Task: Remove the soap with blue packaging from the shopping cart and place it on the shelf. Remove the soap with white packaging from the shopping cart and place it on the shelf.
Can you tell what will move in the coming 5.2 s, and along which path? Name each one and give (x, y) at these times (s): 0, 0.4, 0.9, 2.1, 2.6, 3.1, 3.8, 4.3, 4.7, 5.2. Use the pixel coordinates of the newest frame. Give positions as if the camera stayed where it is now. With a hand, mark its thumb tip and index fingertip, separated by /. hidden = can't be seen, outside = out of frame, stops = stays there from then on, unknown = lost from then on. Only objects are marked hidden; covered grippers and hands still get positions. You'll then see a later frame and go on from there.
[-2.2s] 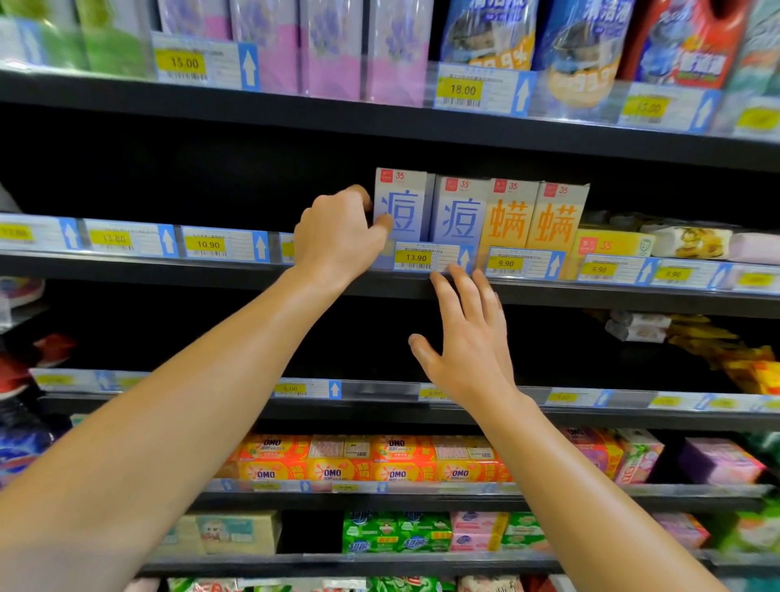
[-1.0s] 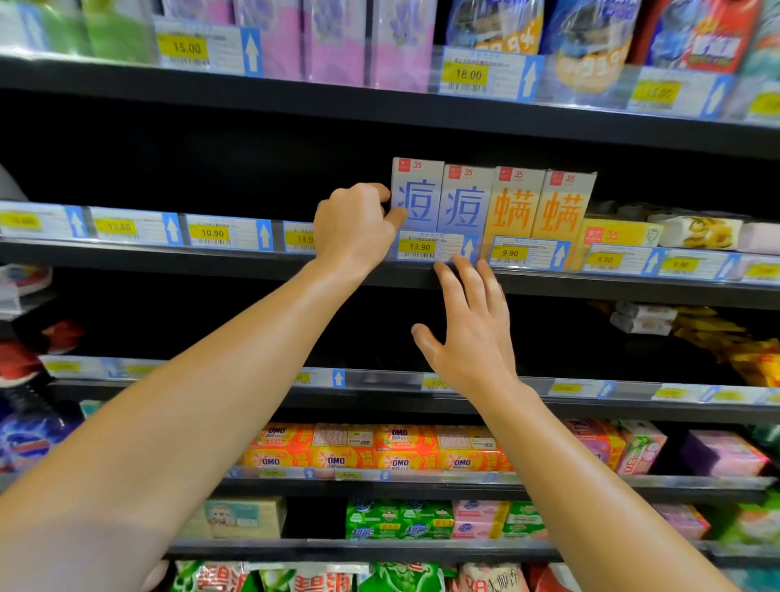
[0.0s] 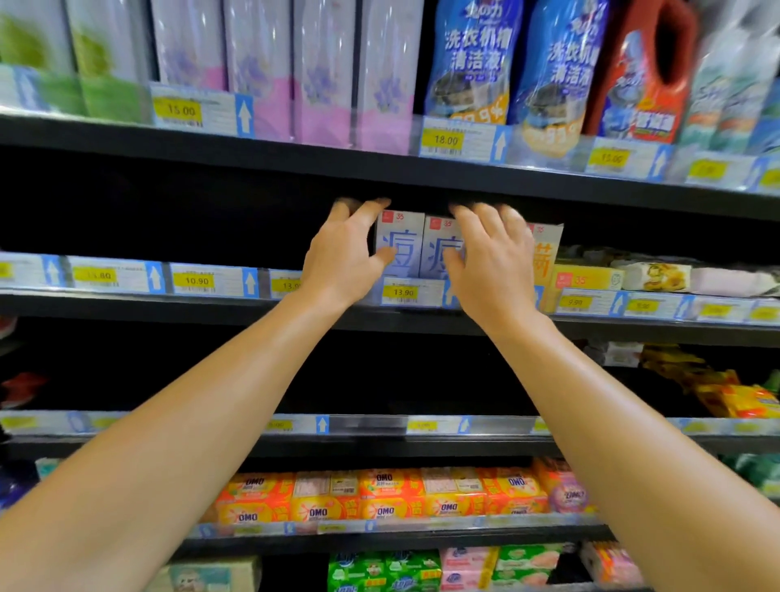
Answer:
left hand: (391, 244)/(383, 197) (388, 246)/(384, 200) (389, 248)/(384, 201) outside unknown
right hand: (453, 248)/(462, 209) (441, 244)/(442, 207) (444, 243)/(441, 206) outside outside unknown

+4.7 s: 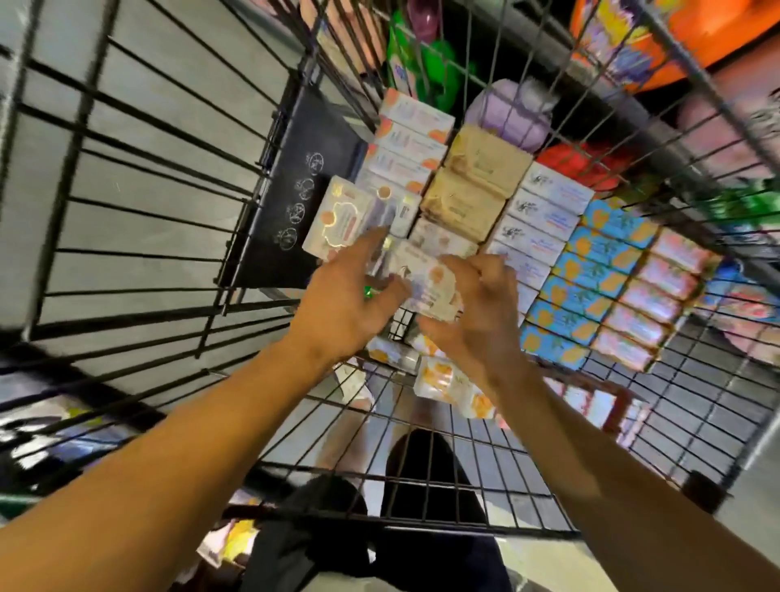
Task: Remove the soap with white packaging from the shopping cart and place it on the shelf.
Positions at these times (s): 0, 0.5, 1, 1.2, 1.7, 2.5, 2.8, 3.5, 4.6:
white cherry soap box: (422, 280) (361, 280) (360, 283) (358, 282) (365, 313) outside hidden hidden hidden
white cherry soap box: (441, 242) (441, 242) (423, 255) (422, 256) (441, 290) hidden hidden hidden hidden
left hand: (405, 280)/(393, 235) (347, 273)/(347, 241) (352, 273)/(348, 236) (351, 273)/(343, 232) (352, 307)/(338, 254) unknown
right hand: (421, 311)/(447, 256) (426, 282)/(448, 236) (428, 280)/(445, 229) (422, 278)/(442, 228) (434, 303)/(469, 247) outside unknown

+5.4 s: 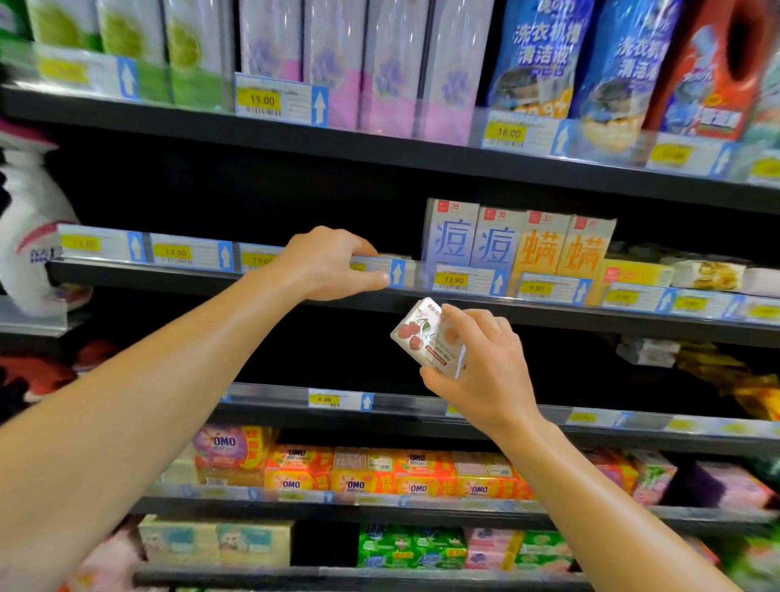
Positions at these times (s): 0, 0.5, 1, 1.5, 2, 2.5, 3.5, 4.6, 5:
white cherry soap box: (430, 338) (435, 343) (442, 349) (422, 376) (400, 350) (381, 255) (391, 253) (369, 258) hidden
left hand: (390, 274)/(378, 254) (413, 286)/(388, 253) (409, 269)/(392, 226) (406, 383)/(409, 376) (376, 353)/(366, 329) (368, 284)/(368, 227) (383, 242)/(389, 241) (359, 317)/(358, 265) outside/(210, 589)
right hand: (423, 366)/(443, 307) (428, 370)/(447, 309) (434, 377)/(456, 316) (415, 408)/(431, 342) (416, 384)/(433, 318) (411, 331)/(439, 250) (413, 342)/(434, 287) (381, 357)/(417, 296) outside/(292, 587)

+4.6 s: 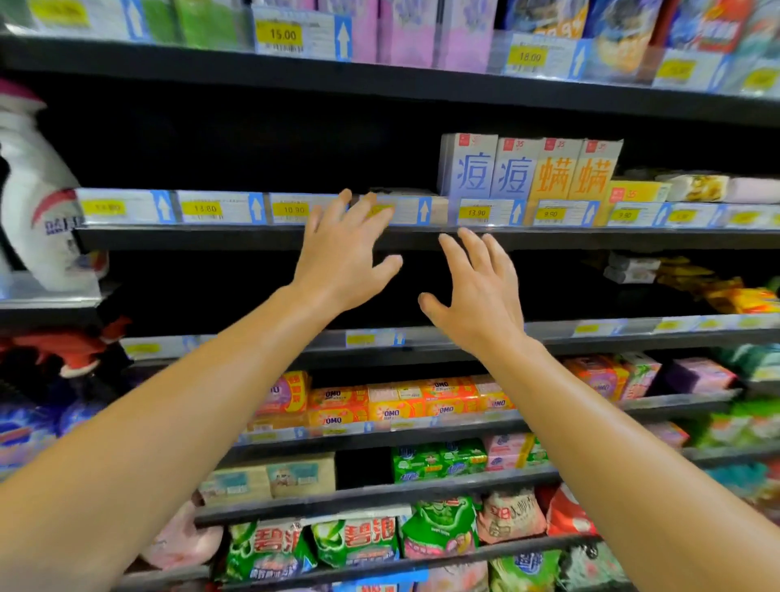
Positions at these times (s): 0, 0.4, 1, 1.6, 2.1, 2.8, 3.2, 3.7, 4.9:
left hand: (399, 253)/(389, 204) (321, 574)/(308, 494) outside unknown
right hand: (421, 288)/(449, 229) (363, 582)/(383, 478) outside outside outside outside outside outside outside

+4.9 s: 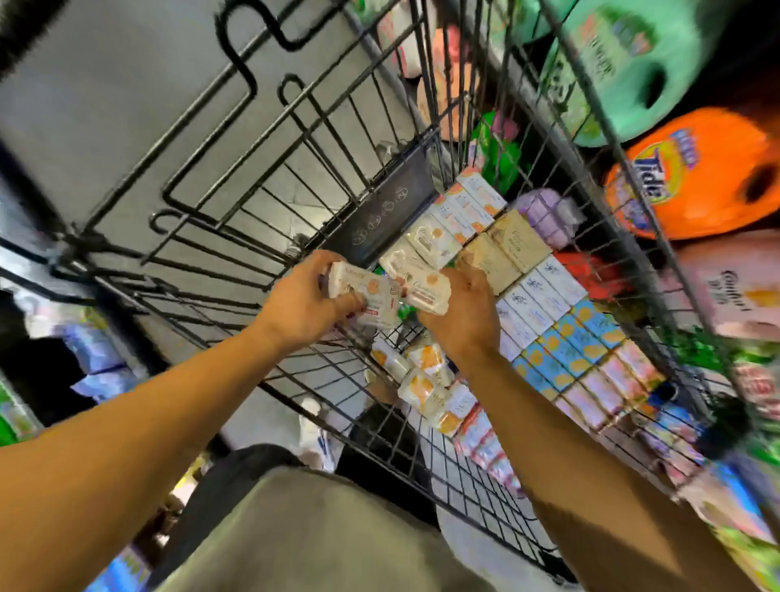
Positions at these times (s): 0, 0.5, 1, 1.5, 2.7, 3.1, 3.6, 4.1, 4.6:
white cherry soap box: (363, 294) (280, 528) outside hidden hidden hidden hidden hidden hidden
white cherry soap box: (425, 289) (448, 484) outside hidden hidden hidden hidden hidden hidden
left hand: (362, 295)/(349, 267) (266, 517)/(264, 474) outside unknown
right hand: (420, 311)/(443, 272) (430, 496)/(490, 452) outside unknown

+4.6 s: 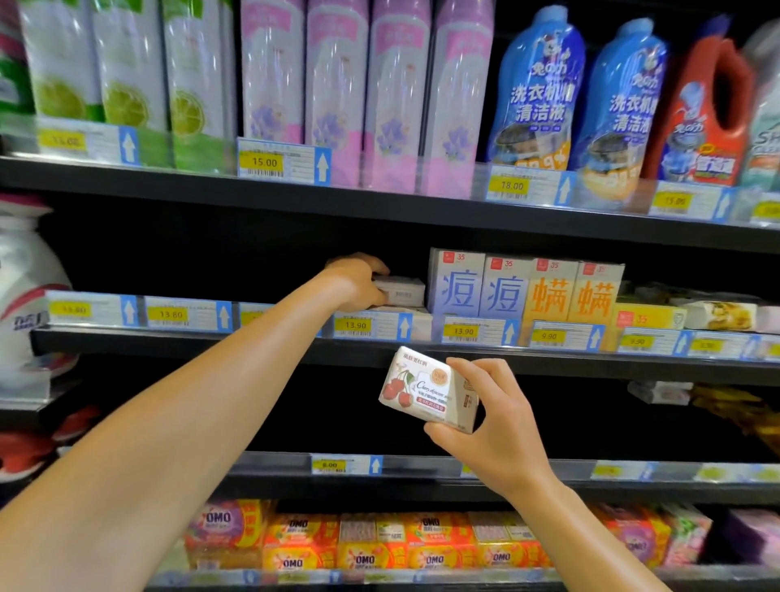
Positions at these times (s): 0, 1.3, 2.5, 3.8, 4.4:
white cherry soap box: (429, 389) (400, 309) (391, 302) (362, 363) hidden
left hand: (387, 293)/(388, 263) (380, 310)/(392, 275) (382, 287)/(383, 273) outside/(206, 586) unknown
right hand: (428, 424)/(445, 358) (414, 339)/(467, 259) (425, 368)/(445, 316) outside unknown

